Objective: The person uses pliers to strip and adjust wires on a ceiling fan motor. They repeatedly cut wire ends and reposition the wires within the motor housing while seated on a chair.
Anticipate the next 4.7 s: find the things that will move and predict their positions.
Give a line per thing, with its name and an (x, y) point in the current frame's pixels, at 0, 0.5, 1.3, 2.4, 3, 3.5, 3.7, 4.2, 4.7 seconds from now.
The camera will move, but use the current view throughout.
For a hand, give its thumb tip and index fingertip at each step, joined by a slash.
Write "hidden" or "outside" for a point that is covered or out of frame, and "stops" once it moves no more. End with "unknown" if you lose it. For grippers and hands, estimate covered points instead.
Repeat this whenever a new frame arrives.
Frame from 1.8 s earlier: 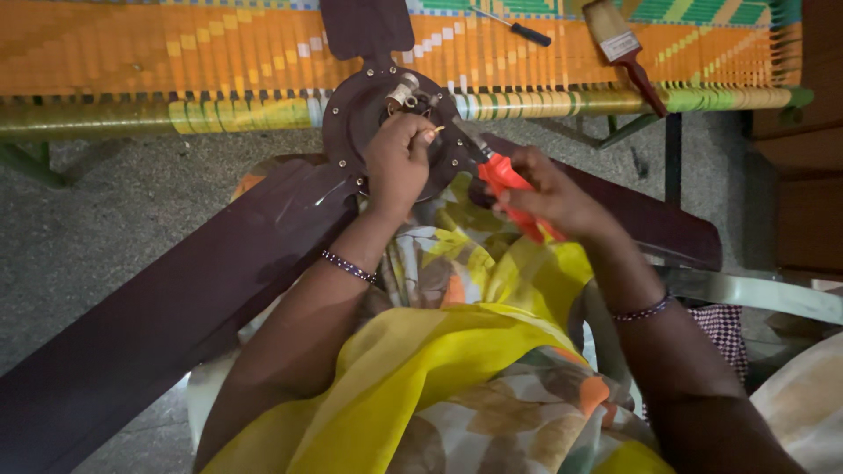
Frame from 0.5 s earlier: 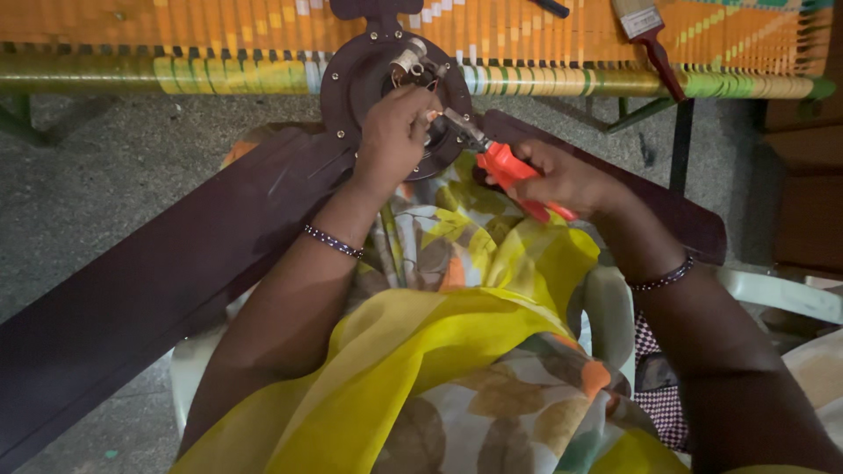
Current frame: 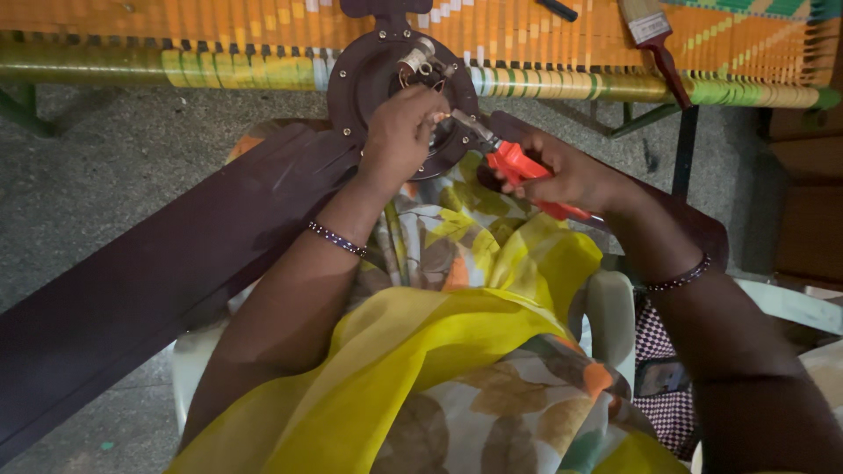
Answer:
red-handled pliers: (511, 159) (514, 144) (514, 145) (509, 157) (520, 132) (512, 157) (510, 160) (526, 119) (506, 162)
left hand: (430, 118)/(441, 107) (447, 117)/(445, 109) (444, 111)/(443, 105) (442, 114)/(441, 110) (440, 114)/(443, 110) (446, 117)/(444, 116) stops
right hand: (519, 190)/(507, 160) (494, 179)/(519, 131) (490, 173)/(508, 112) (498, 177)/(499, 117) (515, 147)/(498, 95) (501, 179)/(495, 132) (498, 168)/(491, 174) (506, 150)/(502, 89) (511, 144)/(501, 173)

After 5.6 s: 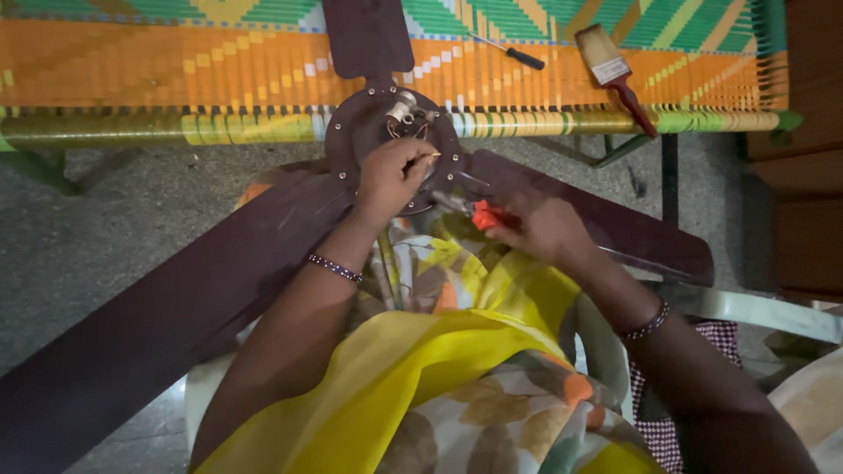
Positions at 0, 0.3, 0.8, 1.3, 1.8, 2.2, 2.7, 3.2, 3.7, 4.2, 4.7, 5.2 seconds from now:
red-handled pliers: (487, 216) (487, 207) (489, 192) (499, 205) (498, 202) (489, 199) (488, 201) (483, 194) (497, 181) (489, 206) (470, 214) (511, 168)
right hand: (493, 235)/(500, 207) (488, 228)/(495, 190) (501, 203)/(507, 192) (512, 212)/(513, 218) (508, 198)/(496, 201) (497, 198)/(486, 203) (496, 193)/(485, 203) (484, 209)/(499, 200) (505, 201)/(505, 180) (490, 203)/(480, 207) (490, 195)/(463, 217) (520, 168)/(516, 161)

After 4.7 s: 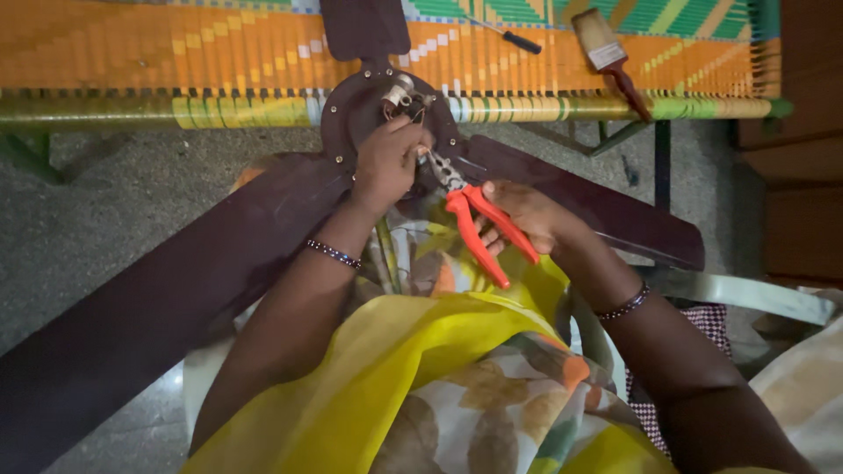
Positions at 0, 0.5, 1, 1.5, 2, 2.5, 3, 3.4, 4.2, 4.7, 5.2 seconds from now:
red-handled pliers: (468, 201) (509, 155) (503, 71) (497, 57) stops
thin fan motor wires: (423, 150) (426, 138) (424, 134) (427, 141) (430, 135) (431, 134) (432, 137) (437, 135) (434, 135) stops
right hand: (487, 183)/(460, 206) (517, 156)/(513, 149) (491, 89)/(493, 70) (468, 129)/(469, 117) (441, 141)/(439, 139) (440, 148)/(445, 143) (445, 134)/(442, 146) (446, 143)/(446, 143) (440, 148)/(442, 138) (440, 138)/(445, 123) (441, 141)/(441, 141)

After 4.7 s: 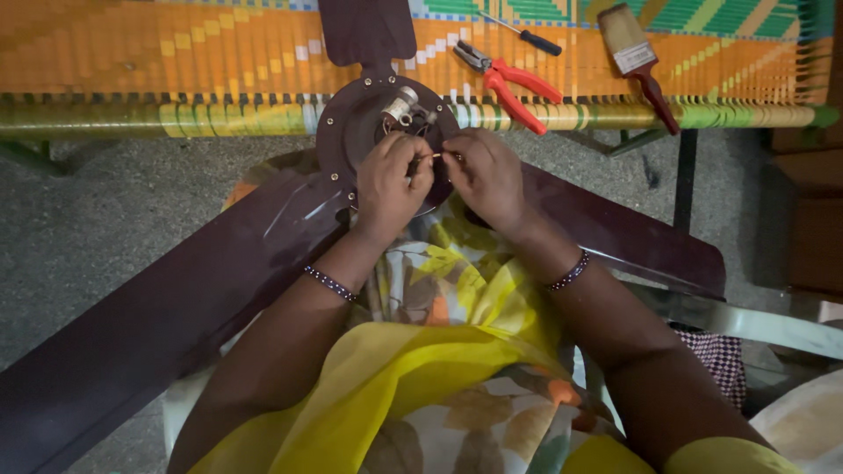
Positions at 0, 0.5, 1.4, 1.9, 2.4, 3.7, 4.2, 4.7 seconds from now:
red-handled pliers: (504, 78) (504, 78) (508, 78) (516, 95) (487, 193) (472, 201) (465, 213) (463, 212)
thin fan motor wires: (437, 155) (433, 157) (434, 154) (436, 155) (433, 135) (433, 133) (435, 146) (435, 143)
left hand: (429, 156)/(423, 152) (428, 159)/(425, 153) (423, 158)/(424, 147) (426, 153)/(429, 147) (424, 140)/(424, 139) (430, 144)/(431, 142) stops
right hand: (444, 158)/(450, 144) (445, 159)/(446, 158) (511, 120)/(515, 90) (525, 108)/(531, 107) (512, 216)/(520, 214) (490, 217)/(490, 211) (465, 222)/(451, 198) (463, 242)/(445, 215)

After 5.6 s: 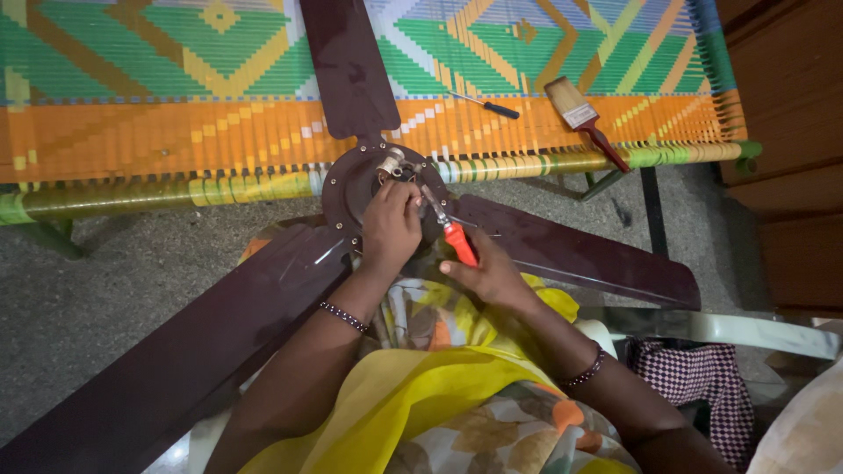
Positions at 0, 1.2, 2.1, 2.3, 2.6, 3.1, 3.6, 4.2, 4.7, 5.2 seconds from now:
right hand: (447, 267)/(459, 234) (435, 269)/(438, 251) (440, 258)/(459, 240) (446, 252)/(477, 222) (451, 243)/(446, 242) (446, 250)/(469, 229) (451, 244)/(480, 217) (465, 237)/(441, 254) (464, 247)/(455, 236) (457, 251)/(443, 237)

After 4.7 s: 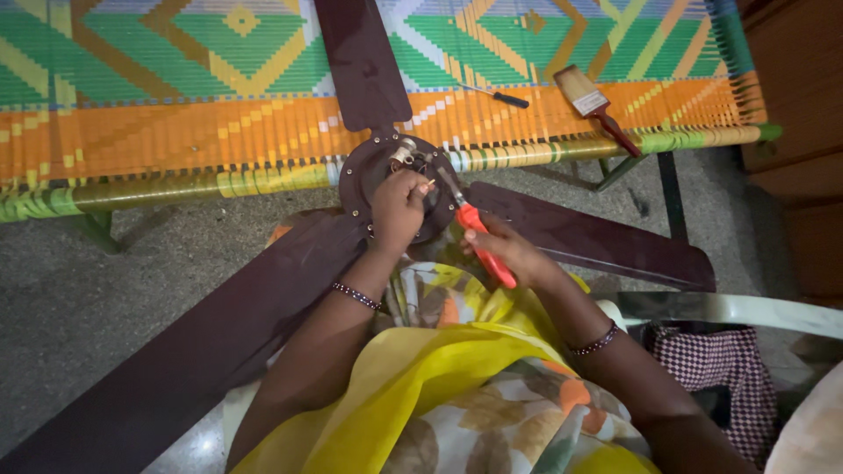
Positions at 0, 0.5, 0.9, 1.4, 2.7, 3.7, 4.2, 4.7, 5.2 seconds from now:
red-handled pliers: (473, 224) (463, 226) (458, 227) (462, 216) (460, 218) (457, 220) (459, 205) (459, 214) (458, 214)
right hand: (471, 233)/(463, 223) (464, 237)/(450, 224) (460, 246)/(449, 245) (474, 239)/(462, 230) (453, 241)/(459, 221) (457, 233)/(443, 232) (438, 226)/(469, 200) (458, 220)/(450, 220) (469, 213)/(444, 223)

